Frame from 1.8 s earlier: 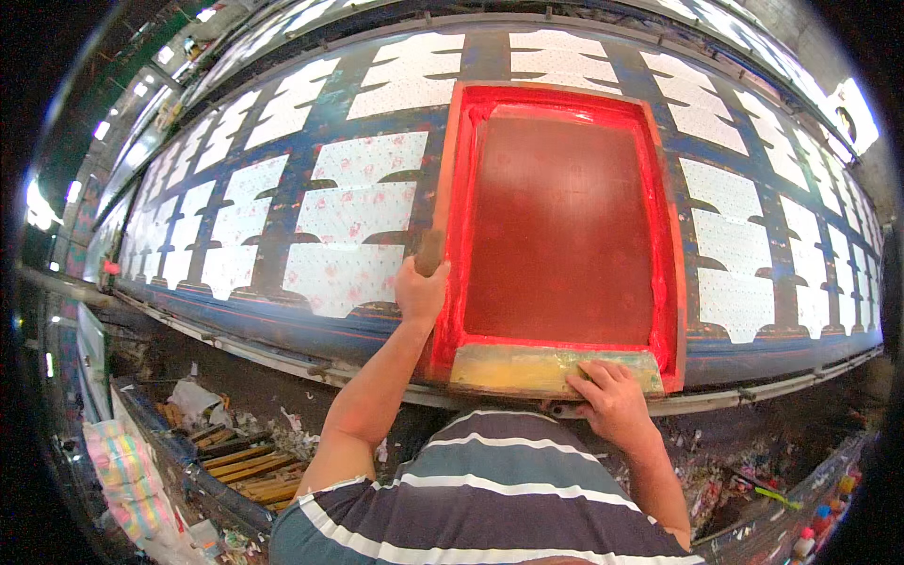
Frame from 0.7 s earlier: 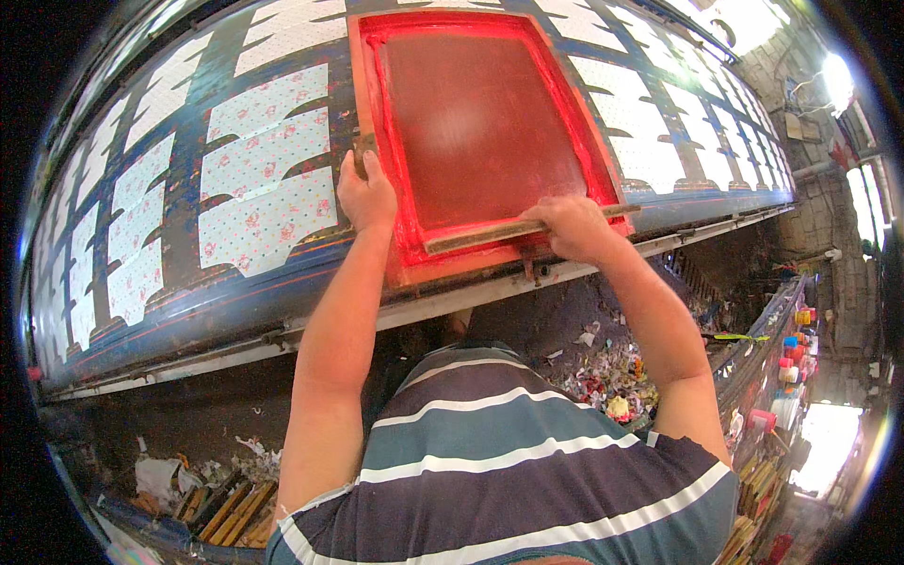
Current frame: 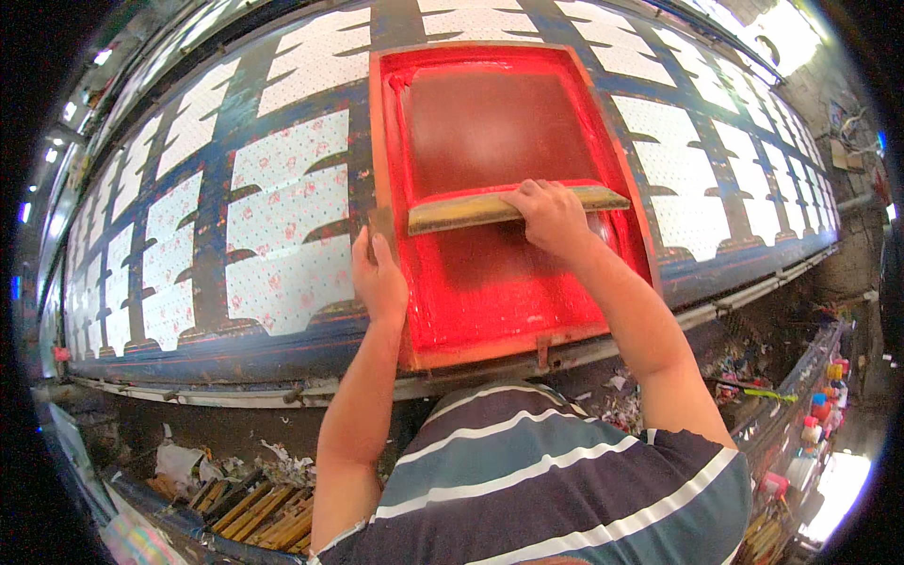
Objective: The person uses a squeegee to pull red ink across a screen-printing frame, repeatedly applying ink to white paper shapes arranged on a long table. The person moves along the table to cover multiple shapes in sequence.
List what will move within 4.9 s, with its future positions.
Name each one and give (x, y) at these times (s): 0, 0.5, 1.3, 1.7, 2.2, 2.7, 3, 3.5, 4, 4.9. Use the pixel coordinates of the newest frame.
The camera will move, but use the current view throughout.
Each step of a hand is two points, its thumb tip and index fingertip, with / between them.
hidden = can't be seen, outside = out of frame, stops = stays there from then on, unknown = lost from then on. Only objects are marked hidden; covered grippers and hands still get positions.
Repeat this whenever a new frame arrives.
red screen-printing frame: (506, 198) (499, 183) (500, 189) (508, 200) (516, 198) (500, 189) (521, 195) (526, 191) (593, 173) (689, 184)
wooden squeegee: (518, 206) (489, 81) (503, 108) (535, 222) (549, 316) (548, 325) (527, 322) (538, 326) (602, 299) (701, 287)
left hand: (377, 237)/(366, 228) (370, 248)/(357, 241) (364, 248)/(355, 242) (374, 231)/(362, 222) (393, 222)/(359, 213) (376, 229)/(358, 238) (367, 233)/(352, 245) (370, 238)/(358, 250) (434, 211)/(422, 209) (603, 212)/(594, 213)
right hand: (527, 211)/(508, 198) (488, 83)/(478, 76) (517, 111)/(499, 105) (548, 227)/(521, 218) (535, 337)/(534, 305) (609, 299)/(612, 281) (628, 270)/(641, 236) (640, 270)/(640, 246) (689, 245)/(685, 231) (740, 250)/(738, 241)

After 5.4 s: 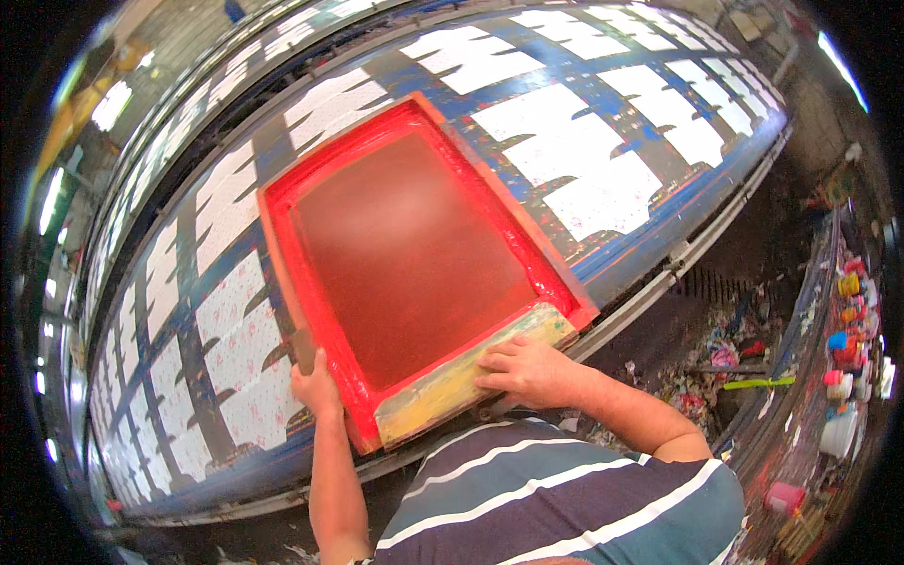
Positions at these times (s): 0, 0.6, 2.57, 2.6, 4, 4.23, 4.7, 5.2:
red screen-printing frame: (412, 268) (388, 268) (404, 271) (404, 271) (409, 267) (419, 264) (421, 256) (449, 227)
wooden squeegee: (477, 374) (466, 359) (369, 180) (372, 185) (458, 373) (470, 379) (475, 384) (501, 351)
left hand: (319, 349)/(314, 353) (314, 342)/(306, 334) (306, 372)/(302, 361) (305, 371)/(301, 360) (312, 344)/(308, 347) (309, 350)/(306, 355) (307, 358)/(306, 361) (316, 333)/(312, 330)
right hand: (504, 388)/(484, 375) (492, 358)/(461, 351) (374, 181)/(365, 181) (377, 188)/(369, 187) (537, 309)/(535, 290) (559, 289)/(555, 256) (559, 286)/(549, 268) (590, 237)/(582, 223)

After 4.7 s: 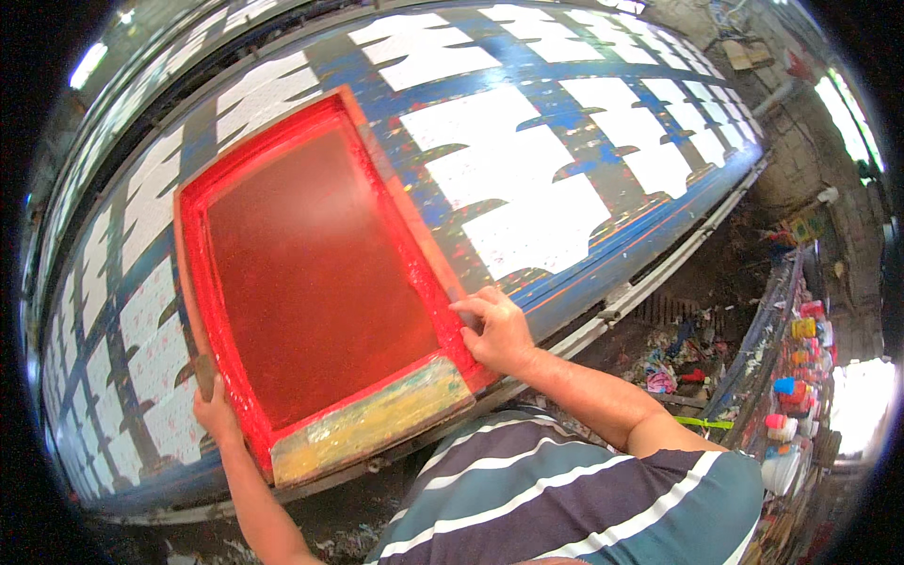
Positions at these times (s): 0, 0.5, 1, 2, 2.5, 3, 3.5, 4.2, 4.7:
red screen-printing frame: (322, 280) (348, 254) (580, 151) (634, 138) (629, 143) (644, 137) (652, 155) (631, 149) (622, 144)
wooden squeegee: (373, 422) (397, 396) (613, 250) (681, 224) (688, 215) (684, 203) (691, 213) (629, 129) (575, 66)
left hand: (216, 376)/(216, 377) (220, 355)/(218, 349) (441, 201)/(426, 197) (600, 185)/(586, 185) (596, 184)/(579, 187) (604, 165)/(574, 166) (607, 162)/(578, 162) (588, 186)/(571, 178) (593, 195)/(576, 187)
right hand: (467, 329)/(457, 309) (507, 281)/(499, 265) (665, 185)/(659, 175) (700, 180)/(697, 171) (705, 215)/(700, 207) (694, 211)/(684, 197) (702, 213)/(689, 205) (632, 131)/(623, 125) (580, 66)/(570, 63)

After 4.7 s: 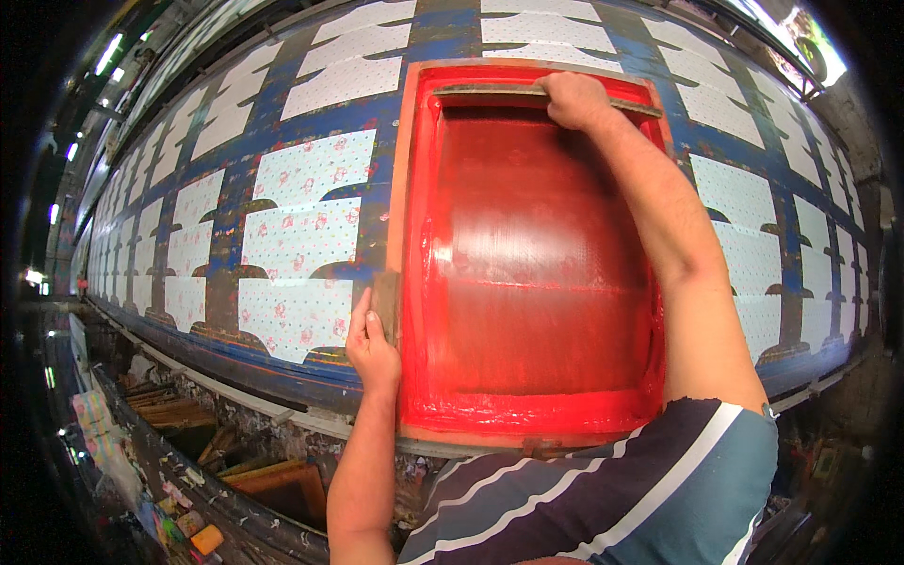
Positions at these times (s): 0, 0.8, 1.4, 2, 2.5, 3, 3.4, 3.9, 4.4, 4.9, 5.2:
red screen-printing frame: (537, 251) (540, 257) (546, 275) (544, 248) (559, 258) (571, 264) (649, 261) (734, 269) (748, 279) stops
wooden squeegee: (547, 97) (557, 156) (559, 367) (540, 422) (526, 403) (536, 415) (615, 404) (712, 397) (725, 393) (741, 385) (745, 372)
left hand: (368, 311)/(367, 289) (367, 301)/(366, 279) (393, 279)/(379, 257) (397, 276)/(383, 272) (377, 279)/(368, 278) (376, 286)/(373, 283) (454, 278)/(442, 271) (625, 302)/(605, 297) (658, 304)/(637, 298) (670, 294)/(645, 290) (665, 285)/(643, 271)
right hand: (555, 99)/(543, 91) (567, 161)/(549, 152) (570, 379)/(554, 359) (564, 430)/(575, 404) (655, 366)/(676, 335) (674, 374)/(677, 355) (731, 353)/(732, 338) (777, 353)/(780, 338) (785, 353)/(793, 336) (755, 399)/(752, 386) (760, 377)/(752, 366)

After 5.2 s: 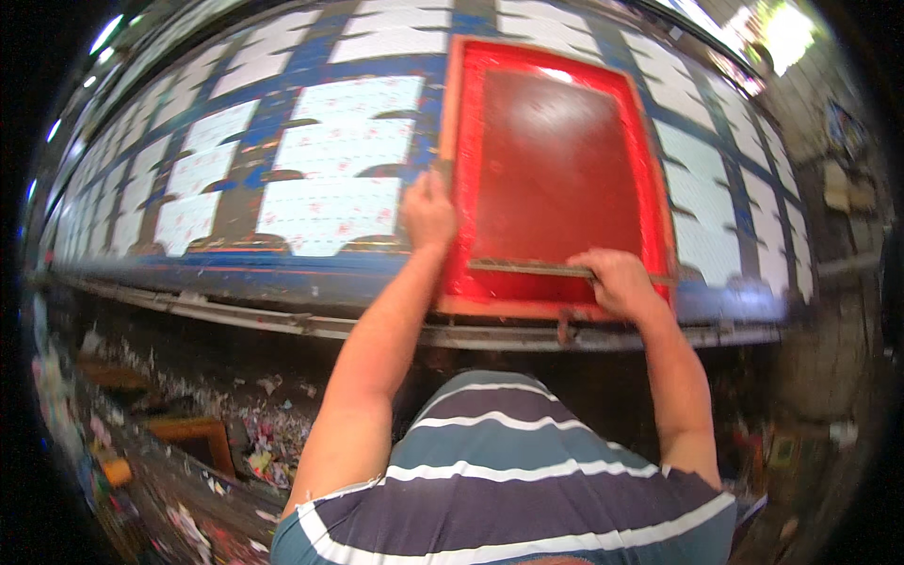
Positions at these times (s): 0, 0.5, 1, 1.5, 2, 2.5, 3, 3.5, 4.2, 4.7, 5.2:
red screen-printing frame: (554, 177) (553, 184) (548, 181) (547, 179) (547, 183) (551, 189) (557, 188) (529, 183) (568, 185) (614, 177) (690, 204)
wooden squeegee: (568, 270) (558, 277) (554, 126) (555, 64) (559, 96) (572, 210) (569, 298) (508, 299) (555, 310) (599, 297) (684, 307)
left hand: (433, 173)/(427, 173) (429, 174)/(433, 176) (411, 197)/(410, 188) (404, 206)/(403, 199) (406, 198)/(404, 191) (416, 182)/(413, 175) (439, 179)/(416, 172) (409, 187)/(398, 186) (414, 200)/(404, 196) (450, 183)/(443, 178) (591, 208)/(580, 199)
right hand: (594, 277)/(576, 262) (575, 286)/(560, 265) (566, 131)/(549, 119) (564, 70)/(549, 60) (572, 99)/(555, 94) (585, 218)/(566, 207) (564, 310)/(564, 290) (641, 285)/(650, 265) (655, 275)/(657, 250) (695, 259)/(695, 239) (736, 280)/(739, 263)

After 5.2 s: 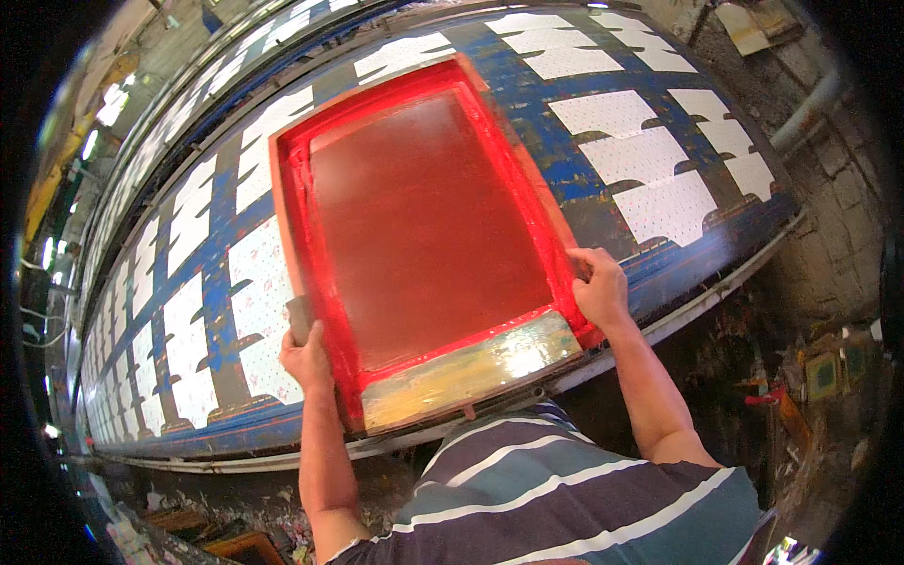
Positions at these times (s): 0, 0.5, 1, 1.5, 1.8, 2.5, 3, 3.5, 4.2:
red screen-printing frame: (427, 240) (466, 224) (469, 229) (456, 233) (452, 234) (460, 232) (459, 228) (464, 235) (475, 253)
wooden squeegee: (473, 373) (515, 356) (516, 355) (516, 329) (515, 349) (446, 172) (419, 107) (434, 137) (520, 340)
left hand: (316, 324)/(307, 321) (355, 310)/(344, 311) (371, 302)/(353, 303) (364, 292)/(350, 287) (367, 291)/(353, 285) (358, 314)/(346, 306) (356, 328)/(346, 319) (354, 323)/(345, 315) (359, 296)/(344, 290)
right hand: (580, 279)/(571, 253) (616, 266)/(610, 242) (568, 364)/(543, 346) (527, 335)/(509, 327) (537, 351)/(509, 343) (450, 174)/(433, 170) (426, 108)/(407, 108) (444, 136)/(431, 136) (526, 343)/(506, 336)

